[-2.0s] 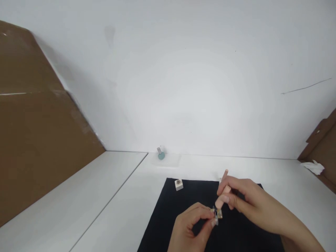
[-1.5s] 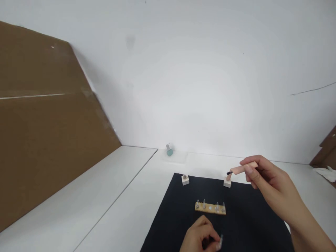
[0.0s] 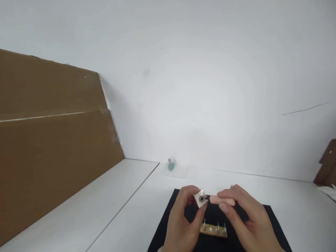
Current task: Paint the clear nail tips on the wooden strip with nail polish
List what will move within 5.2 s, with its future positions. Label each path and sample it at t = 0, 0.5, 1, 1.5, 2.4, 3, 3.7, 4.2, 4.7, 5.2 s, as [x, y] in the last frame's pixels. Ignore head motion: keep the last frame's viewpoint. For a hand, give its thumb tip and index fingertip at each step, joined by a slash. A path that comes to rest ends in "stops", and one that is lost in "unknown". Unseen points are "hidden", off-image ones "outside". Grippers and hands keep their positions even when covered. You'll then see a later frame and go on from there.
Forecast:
pink nail polish brush cap: [220, 200] [215, 202] [215, 198] [213, 196] [212, 196] [211, 198] [214, 196] [210, 197] [226, 186] [216, 196]
square white nail polish bottle: [201, 199] [199, 200] [197, 202] [195, 199] [194, 197] [193, 198] [198, 198] [196, 196] stops
left hand: [201, 202]/[201, 192] [200, 207]/[204, 194] [203, 208]/[195, 194] [202, 199]/[197, 199] [200, 192]/[197, 200] [200, 191]/[195, 203] [200, 207]/[204, 195] [195, 204]/[200, 197] [198, 196]/[194, 191] [197, 202]/[195, 197]
right hand: [222, 203]/[217, 200] [216, 204]/[210, 202] [215, 189]/[213, 199] [213, 192]/[210, 199] [210, 191]/[209, 199] [209, 193]/[208, 201] [214, 193]/[211, 199] [210, 193]/[207, 197] [228, 177]/[224, 186] [217, 190]/[214, 194]

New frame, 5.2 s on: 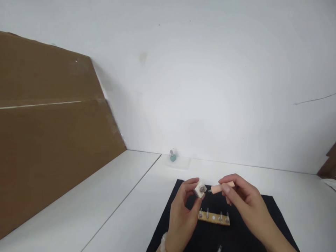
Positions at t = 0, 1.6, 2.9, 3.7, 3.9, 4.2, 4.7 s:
pink nail polish brush cap: [221, 188] [213, 189] [227, 179] [234, 179] [234, 180] [236, 178] [245, 181]
square white nail polish bottle: [201, 189] [200, 190] [193, 188] [191, 191] stops
clear nail tip on a peg: [219, 248] [219, 248] [219, 248] [219, 248] [219, 251] [219, 248] [218, 208]
left hand: [201, 193]/[199, 188] [194, 193]/[202, 184] [194, 191]/[193, 186] [203, 251]/outside outside [216, 247]/outside [217, 208]/[219, 213]
right hand: [223, 183]/[219, 186] [213, 188]/[210, 188] [229, 174]/[225, 178] [239, 173]/[232, 178] [239, 173]/[232, 178] [241, 171]/[234, 176] [248, 172]/[243, 180]

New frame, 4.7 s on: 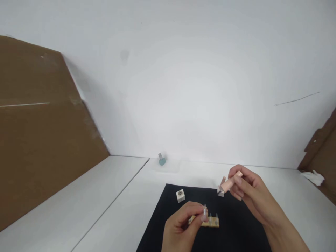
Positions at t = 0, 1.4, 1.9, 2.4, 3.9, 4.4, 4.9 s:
pink nail polish brush cap: [230, 183] [214, 191] [215, 192] [216, 196] [212, 202] [212, 201] [214, 196]
clear nail tip on a peg: [205, 213] [205, 221] [204, 221] [205, 222] stops
left hand: [204, 213]/[206, 217] [203, 223]/[208, 226] [204, 221]/[206, 229] [206, 223]/[211, 228] [209, 223]/[206, 230] [207, 223]/[205, 229] [208, 222]/[205, 228]
right hand: [232, 173]/[229, 181] [214, 182]/[214, 192] [214, 184]/[214, 193] [213, 187]/[215, 198] [210, 188]/[213, 200] [209, 190]/[213, 202] [211, 188]/[214, 199]

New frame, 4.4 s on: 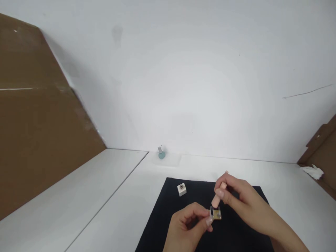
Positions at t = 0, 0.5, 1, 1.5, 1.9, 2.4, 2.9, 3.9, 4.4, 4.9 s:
pink nail polish brush cap: [218, 197] [221, 191] [222, 190] [223, 186] [236, 175] [247, 176] [247, 176] [245, 177] stops
clear nail tip on a peg: [212, 215] [212, 215] [214, 217] [214, 218] [207, 224] [208, 214] stops
left hand: [212, 217]/[210, 223] [213, 216]/[209, 222] [211, 218]/[214, 228] [210, 217]/[213, 226] [209, 220]/[206, 226] [207, 214]/[207, 215] [204, 213]/[207, 211] [202, 220]/[203, 211] [194, 223]/[195, 214] [195, 217]/[199, 214]
right hand: [216, 186]/[219, 197] [217, 184]/[220, 194] [217, 183]/[220, 194] [221, 176]/[223, 189] [237, 167]/[235, 177] [247, 167]/[244, 176] [248, 167]/[244, 177] [244, 169]/[241, 180] [242, 170]/[238, 180] [244, 170]/[241, 182]

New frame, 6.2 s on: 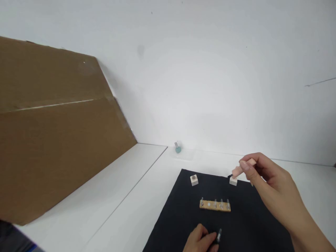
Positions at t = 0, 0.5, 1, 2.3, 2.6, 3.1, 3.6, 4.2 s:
pink nail polish brush cap: [242, 169] [244, 168] [246, 164] [219, 174] [220, 172] [225, 172] [226, 171] [228, 170]
square white nail polish bottle: [194, 180] [194, 180] [195, 180] [200, 172] [200, 173] [203, 173] [206, 174] [211, 173]
right hand: [240, 160]/[239, 172] [241, 160]/[242, 171] [247, 156]/[244, 166] [219, 174]/[216, 173] [221, 169]/[219, 171] [226, 169]/[223, 172] [228, 167]/[224, 171] [230, 162]/[227, 172]

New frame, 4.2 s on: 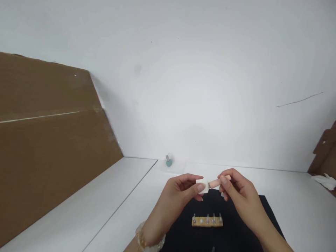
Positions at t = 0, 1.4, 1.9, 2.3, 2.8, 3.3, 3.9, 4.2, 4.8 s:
pink nail polish brush cap: [218, 182] [225, 177] [223, 176] [220, 179] [220, 178] [223, 173] [224, 175] [227, 187] [214, 191]
square white nail polish bottle: [203, 186] [210, 181] [206, 179] [205, 183] [205, 183] [200, 181] [192, 185] [197, 184] [197, 188]
left hand: [208, 183]/[205, 180] [213, 188]/[209, 172] [202, 181]/[210, 174] [204, 189]/[209, 180] [206, 189]/[207, 183] [200, 184]/[202, 179] [193, 187]/[193, 180] [198, 188]/[198, 180] [198, 192]/[204, 181]
right hand: [220, 175]/[217, 184] [226, 168]/[222, 177] [225, 170]/[221, 177] [221, 172]/[220, 183] [221, 172]/[219, 178] [226, 167]/[224, 174] [228, 166]/[225, 174] [232, 183]/[228, 185] [216, 194]/[210, 191]

